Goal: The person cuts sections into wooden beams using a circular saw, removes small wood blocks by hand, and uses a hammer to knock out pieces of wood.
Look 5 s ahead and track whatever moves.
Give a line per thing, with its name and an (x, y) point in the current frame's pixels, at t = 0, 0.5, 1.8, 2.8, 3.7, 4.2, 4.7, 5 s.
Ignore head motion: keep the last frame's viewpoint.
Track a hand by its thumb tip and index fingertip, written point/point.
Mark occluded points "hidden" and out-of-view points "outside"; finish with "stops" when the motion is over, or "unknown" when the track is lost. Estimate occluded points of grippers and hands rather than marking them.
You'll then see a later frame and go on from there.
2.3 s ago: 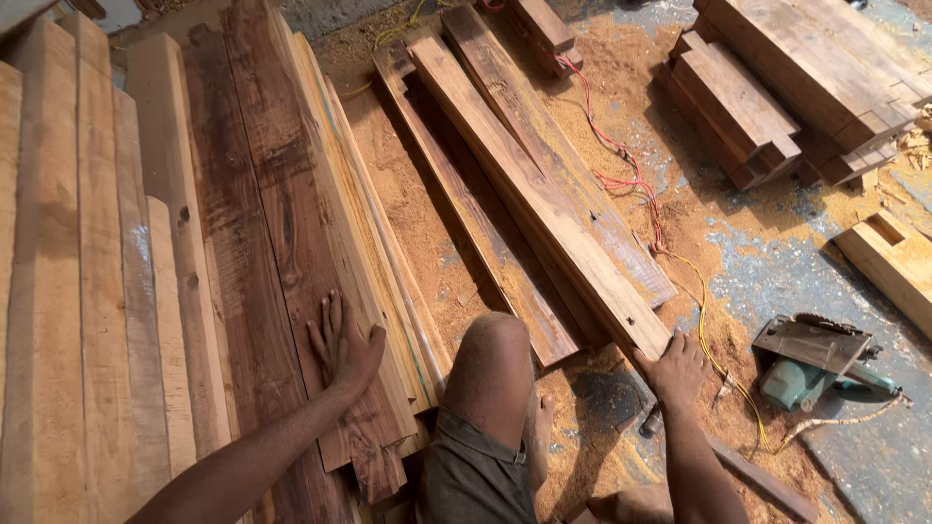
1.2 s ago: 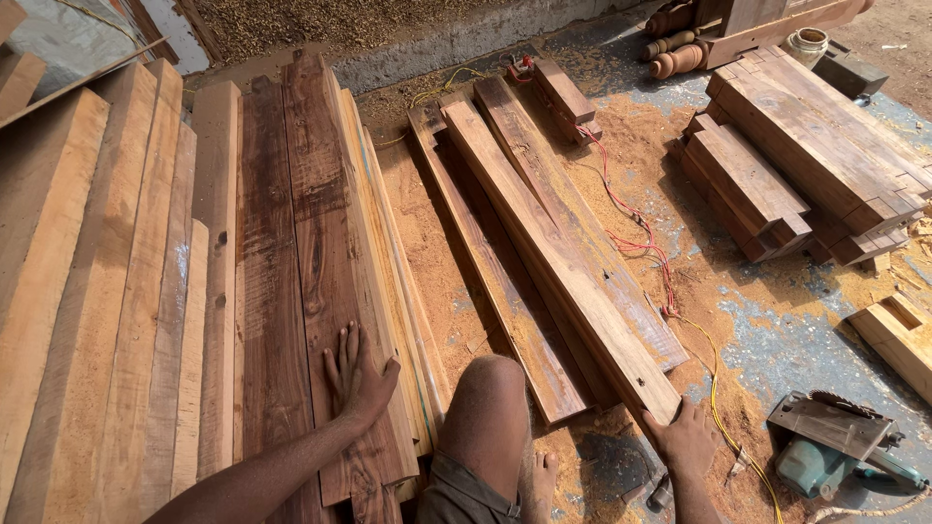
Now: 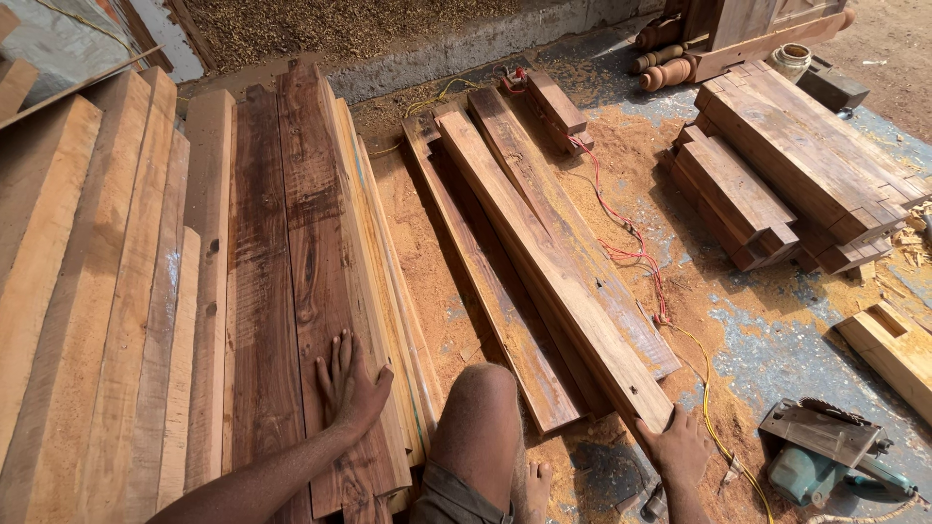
left hand: (385, 368)/(350, 334) (388, 370)/(353, 334) (386, 370)/(351, 334) (405, 369)/(381, 328) (561, 421)/(571, 296) (599, 443)/(623, 355) (634, 319)/(646, 266) (639, 315)/(662, 252)
right hand: (632, 416)/(683, 401) (634, 418)/(683, 400) (636, 417)/(686, 400) (633, 449)/(683, 423) outside (646, 475)/(688, 386) (705, 351)/(766, 303) (707, 356)/(765, 302)

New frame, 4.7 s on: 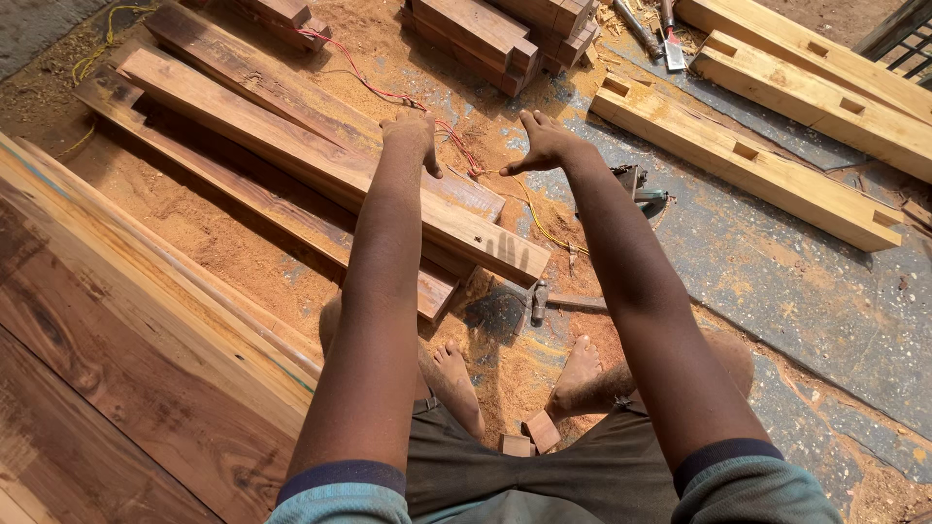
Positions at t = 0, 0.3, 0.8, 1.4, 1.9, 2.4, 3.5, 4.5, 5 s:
left hand: (439, 182)/(425, 129) (442, 175)/(431, 108) (495, 328)/(492, 289) (494, 326)/(485, 288) (480, 273)/(465, 220) (486, 225)/(472, 160) (439, 251)/(445, 240) (641, 501)/(722, 472) outside/(735, 484)
right hand: (503, 177)/(527, 112) (506, 180)/(525, 111) (550, 328)/(537, 281) (517, 322)/(507, 277) (517, 263)/(527, 202) (516, 232)/(536, 173) (551, 273)/(544, 252) (538, 242)/(552, 195) (402, 488)/(353, 476)

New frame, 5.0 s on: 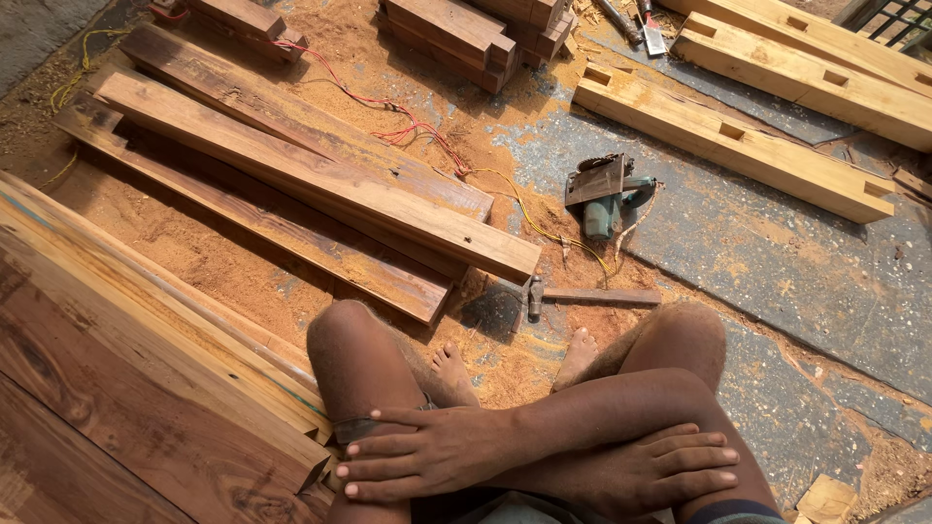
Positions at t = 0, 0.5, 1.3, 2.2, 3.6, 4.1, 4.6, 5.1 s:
left hand: outside/(731, 469) (679, 509)/(716, 446) (599, 357)/(606, 331) (539, 292)/(532, 281) (538, 292)/(530, 279) (533, 292)/(524, 280) (498, 261)/(489, 254) (382, 308)/(243, 337)
right hand: (400, 496)/(348, 489) (411, 489)/(360, 496) (554, 286)/(550, 266) (511, 316)/(521, 317) (497, 302)/(489, 299) (516, 311)/(519, 308) (506, 252)/(501, 228) (628, 259)/(681, 163)

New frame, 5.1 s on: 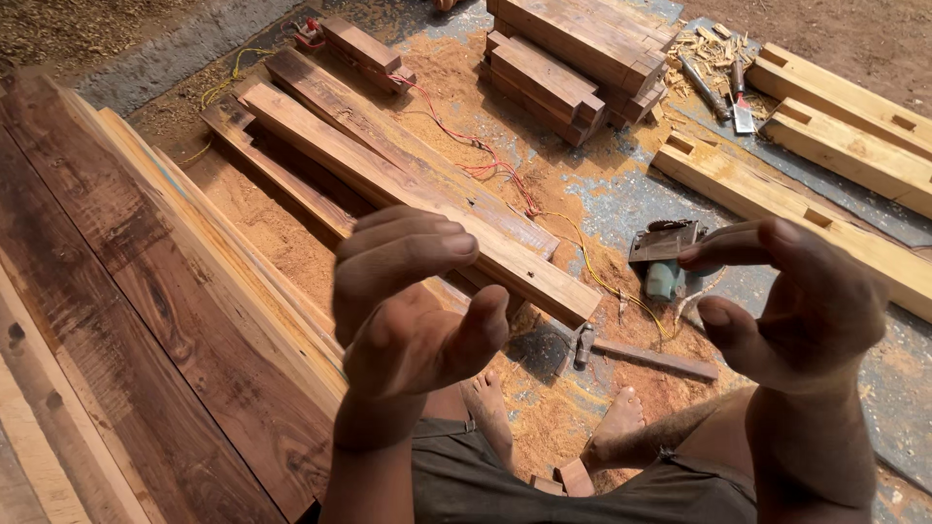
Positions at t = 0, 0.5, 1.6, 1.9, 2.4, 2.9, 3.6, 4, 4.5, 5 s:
long light-brown wooden beam with a dark knot: (411, 196) (411, 196) (411, 196) (411, 196) (411, 196) (411, 196) (449, 158) (466, 173) (516, 183) (498, 156)
left hand: (500, 297)/(432, 281) (522, 229)/(475, 279) (524, 321)/(523, 300) (527, 313)/(518, 289) (530, 299)/(518, 272) (493, 276)/(500, 233) (484, 237)/(491, 223) (503, 255)/(512, 211) (547, 280)/(561, 246) (546, 279)/(558, 243)
right hand: (705, 308)/(767, 228) (688, 349)/(760, 263) (601, 356)/(597, 333) (592, 356)/(591, 331) (603, 335)/(608, 306) (565, 331)/(593, 291) (590, 301)/(602, 262) (626, 281)/(646, 257) (743, 287)/(728, 294) (691, 281)/(681, 276)

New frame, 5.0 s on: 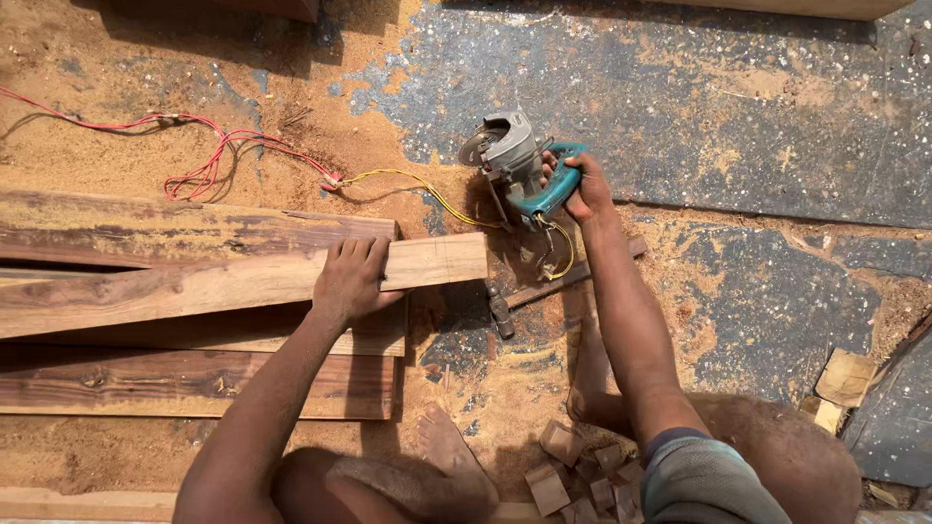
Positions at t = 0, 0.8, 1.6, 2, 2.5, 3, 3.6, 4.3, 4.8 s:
long light-brown wooden beam with a dark knot: (153, 294) (141, 318) (167, 311) (170, 316) (184, 310) (185, 316) (157, 335) (143, 328) (145, 324)
teal and silver corded circular saw: (524, 170) (550, 351) (477, 350) (475, 347) (467, 343) (470, 334) (462, 323) (464, 296) (466, 213)
left hand: (401, 298)/(383, 239) (418, 275)/(391, 223) (428, 270)/(406, 216) (430, 267)/(409, 216) (431, 267)/(410, 213) (428, 270)/(414, 209) (419, 278)/(408, 216) stops
right hand: (570, 158)/(554, 152) (583, 307)/(601, 273) (522, 330)/(532, 304) (520, 328)/(528, 302) (516, 330)/(526, 307) (518, 327)/(530, 307) (510, 315)/(524, 292) (512, 283)/(522, 260) (501, 181)/(511, 155)

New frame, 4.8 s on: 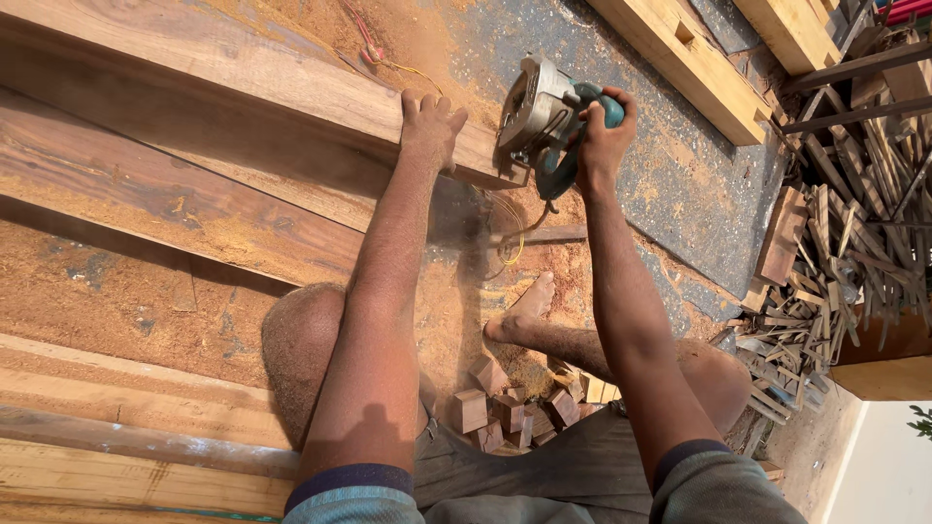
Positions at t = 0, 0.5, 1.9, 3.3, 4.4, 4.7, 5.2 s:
long light-brown wooden beam with a dark knot: (233, 61) (226, 52) (198, 119) (225, 75) (276, 57) (289, 68) (301, 58)
teal and silver corded circular saw: (550, 121) (540, 94) (563, 130) stops
left hand: (447, 173)/(458, 117) (439, 177)/(447, 111) (406, 217)/(423, 188) (406, 157)/(359, 95) (447, 180)/(453, 122) (452, 178)/(456, 118) (452, 166)/(458, 109)
right hand: (593, 106)/(607, 90) (594, 73)/(591, 75) (513, 238)/(490, 231) (503, 209)/(485, 208) (546, 198)/(516, 203) (541, 189)/(517, 193) (603, 223)/(582, 217)

